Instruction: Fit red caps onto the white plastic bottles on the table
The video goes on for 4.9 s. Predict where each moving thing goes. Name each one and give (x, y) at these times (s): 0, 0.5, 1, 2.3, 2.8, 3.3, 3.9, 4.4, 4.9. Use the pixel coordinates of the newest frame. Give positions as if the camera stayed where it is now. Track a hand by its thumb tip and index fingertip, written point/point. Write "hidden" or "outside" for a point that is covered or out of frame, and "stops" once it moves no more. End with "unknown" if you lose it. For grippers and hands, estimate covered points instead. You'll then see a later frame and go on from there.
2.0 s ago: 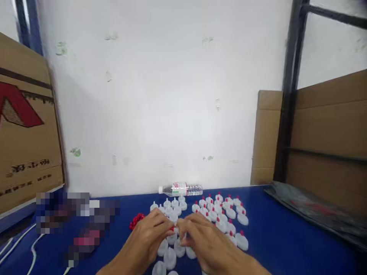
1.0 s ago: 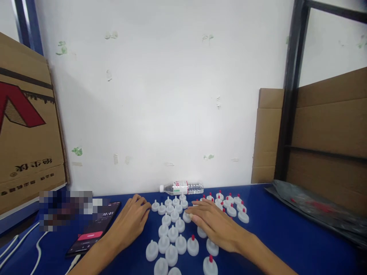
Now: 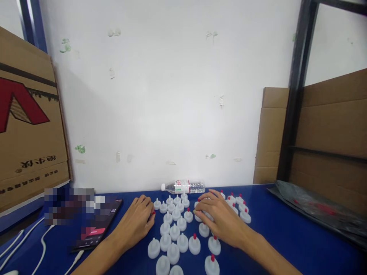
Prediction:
white plastic nozzle top: hidden hidden (186, 226) (186, 233) (189, 232) (186, 236) (206, 193) (195, 199) (194, 199)
small red cap: hidden (160, 213) (170, 221) hidden hidden (180, 231) (201, 187) (195, 192) (195, 192)
small red cap: hidden hidden hidden hidden hidden hidden (141, 246) (148, 236) (156, 226)
left hand: (151, 211)/(152, 216) (157, 213)/(161, 215) (168, 219)/(173, 221) (177, 234)/(181, 237) (175, 235)/(184, 234) (176, 231)/(182, 238) (150, 211)/(152, 219) (134, 252)/(143, 250) (144, 236)/(145, 239)
right hand: (196, 213)/(194, 217) outside (188, 235)/(181, 230) (181, 246)/(172, 219) (182, 243)/(179, 224) (181, 245)/(177, 220) (200, 188)/(201, 188) (190, 193)/(191, 190) (181, 197)/(189, 208)

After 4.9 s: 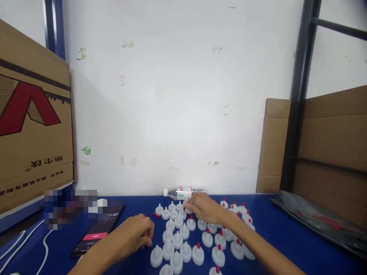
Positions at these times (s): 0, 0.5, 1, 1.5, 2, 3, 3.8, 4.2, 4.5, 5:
white plastic nozzle top: (188, 209) (189, 218) (182, 231) (182, 228) (183, 223) (193, 210) hidden hidden hidden hidden
small red cap: (161, 232) (169, 221) (171, 220) (172, 220) (174, 219) hidden hidden hidden hidden hidden
white plastic nozzle top: (187, 204) (187, 204) (187, 204) (187, 204) (187, 204) (187, 204) (191, 200) (181, 222) (181, 223) (177, 224)
small red cap: hidden hidden hidden hidden hidden hidden (161, 215) (171, 222) (175, 216) (182, 207)
left hand: (147, 243)/(148, 246) (171, 222)/(173, 217) (174, 230)/(177, 227) (173, 228)/(175, 241) (172, 223)/(175, 225) (142, 239)/(146, 243) (159, 216)/(164, 219) (171, 222)/(172, 226) (173, 225)/(175, 229) (170, 223)/(170, 238)
right hand: (185, 203)/(193, 215) (190, 226)/(181, 205) (188, 237)/(175, 219) (191, 232)/(173, 228) (187, 227)/(177, 216) (197, 207)/(194, 211) (186, 202)/(188, 199) (188, 229)/(177, 220) (186, 230)/(177, 225) (181, 228)/(178, 229)

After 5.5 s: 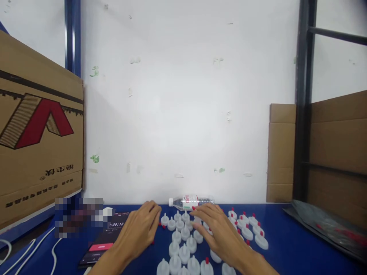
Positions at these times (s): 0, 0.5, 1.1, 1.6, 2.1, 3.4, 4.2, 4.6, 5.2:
white plastic nozzle top: hidden hidden hidden hidden hidden (196, 238) (196, 248) stops
small red cap: hidden hidden hidden hidden hidden (187, 243) (185, 251) (199, 230) (214, 207)
left hand: (157, 211)/(160, 216) (154, 223)/(161, 228) (158, 228)/(165, 232) (162, 222)/(169, 224) (165, 222)/(171, 225) (190, 246)/(190, 245) (187, 248)/(183, 260) (193, 245)/(185, 261) (196, 249)/(184, 260)
right hand: (194, 224)/(189, 217) (193, 207)/(193, 216) (191, 209)/(192, 218) (201, 227)/(200, 231) outside (194, 241)/(191, 233) (193, 264)/(191, 251) (198, 264)/(192, 254) (192, 263)/(188, 250)

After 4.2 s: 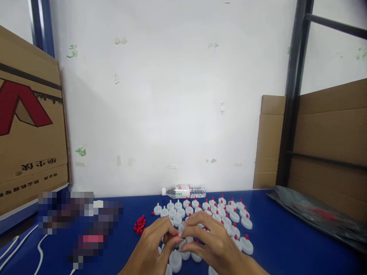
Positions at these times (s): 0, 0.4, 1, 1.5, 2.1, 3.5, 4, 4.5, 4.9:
white plastic nozzle top: (186, 234) (186, 233) (186, 235) (217, 188) (240, 189) (244, 202) stops
small red cap: (175, 237) (189, 217) (204, 195) (212, 183) (234, 183) (245, 196) stops
white plastic nozzle top: hidden hidden hidden hidden hidden hidden (188, 228) (189, 233) (186, 239)
small red cap: hidden hidden hidden hidden hidden hidden (164, 211) (171, 222) (178, 232)
left hand: (177, 234)/(174, 245) (183, 231)/(176, 245) (186, 234)/(175, 245) (155, 232)/(165, 196) (150, 224)/(158, 209) (151, 211)/(153, 216) (163, 212)/(168, 211) (176, 235)/(186, 232) (173, 230)/(181, 237)
right hand: (183, 248)/(182, 237) (187, 247)/(182, 239) (182, 247)/(178, 236) (213, 185)/(212, 185) (234, 185)/(234, 185) outside (192, 242)/(186, 223) (189, 243)/(183, 227) (184, 249)/(179, 234)

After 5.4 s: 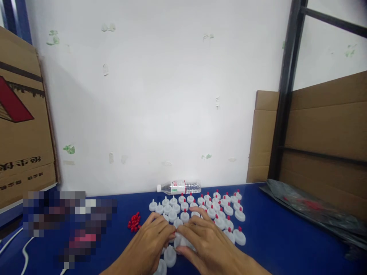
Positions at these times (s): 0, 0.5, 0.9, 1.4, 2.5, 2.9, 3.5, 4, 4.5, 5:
white plastic nozzle top: (180, 238) (198, 210) (190, 225) (191, 229) hidden hidden hidden hidden hidden hidden
small red cap: (183, 219) (192, 210) (190, 217) hidden hidden hidden hidden hidden hidden hidden
white plastic nozzle top: (180, 245) (180, 245) (180, 245) (180, 245) (181, 246) (181, 232) (183, 227) (180, 233) (186, 234) (182, 247)
small red cap: hidden hidden hidden hidden hidden hidden hidden (172, 230) (179, 237) (183, 237)
left hand: (168, 232)/(172, 246) (132, 213)/(157, 204) (131, 209)/(153, 204) (132, 216)/(153, 211) (154, 214)/(160, 216) (165, 218)/(171, 217) (173, 227)/(177, 223) (172, 231)/(175, 243) (134, 219)/(135, 227) (131, 227)/(134, 233)
right hand: (178, 247)/(176, 240) (195, 211)/(193, 210) (190, 219)/(189, 221) (190, 218)/(188, 220) (177, 264)/(180, 244) (183, 244)/(179, 227) (183, 236)/(180, 220) (180, 242)/(175, 230) (184, 240)/(180, 236) (182, 243)/(181, 242)

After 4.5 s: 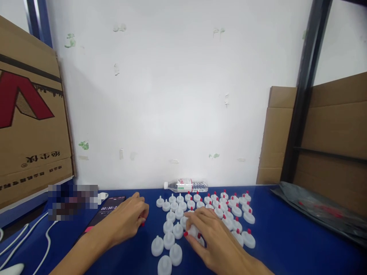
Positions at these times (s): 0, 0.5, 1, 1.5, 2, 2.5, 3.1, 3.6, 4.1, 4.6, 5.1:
white plastic nozzle top: (193, 231) (188, 244) (188, 243) (188, 242) (188, 242) (188, 242) hidden hidden hidden hidden hidden
white plastic nozzle top: (175, 254) (175, 254) (176, 256) (184, 225) (188, 226) (186, 225) (182, 272) (190, 271) (198, 270) stops
small red cap: hidden hidden hidden hidden hidden (178, 222) (179, 266) (186, 264) (192, 262) (199, 260) (199, 260)
white plastic nozzle top: (165, 266) (165, 266) (165, 266) (165, 266) (165, 266) (165, 266) (165, 266) (163, 268) (188, 240) (188, 233) (188, 230)
small red cap: hidden hidden hidden hidden hidden hidden hidden (147, 223) (176, 214) (177, 219) (179, 223)
left hand: (142, 213)/(142, 221) (138, 220)/(142, 226) (167, 214)/(170, 219) (175, 222)/(183, 225) (178, 223)/(184, 221) (179, 223)/(182, 234) (139, 222)/(142, 224) (142, 221)/(143, 226) (176, 214)/(178, 218) (180, 219)/(182, 225) (179, 224)/(182, 228)
right hand: (191, 237)/(186, 233) (188, 240)/(188, 239) outside/(170, 260) (200, 233)/(181, 234) (193, 229)/(184, 222) (190, 232)/(186, 231) outside/(171, 272) outside/(168, 273) (185, 248)/(180, 239) (188, 235)/(184, 238) (186, 237)/(186, 223)

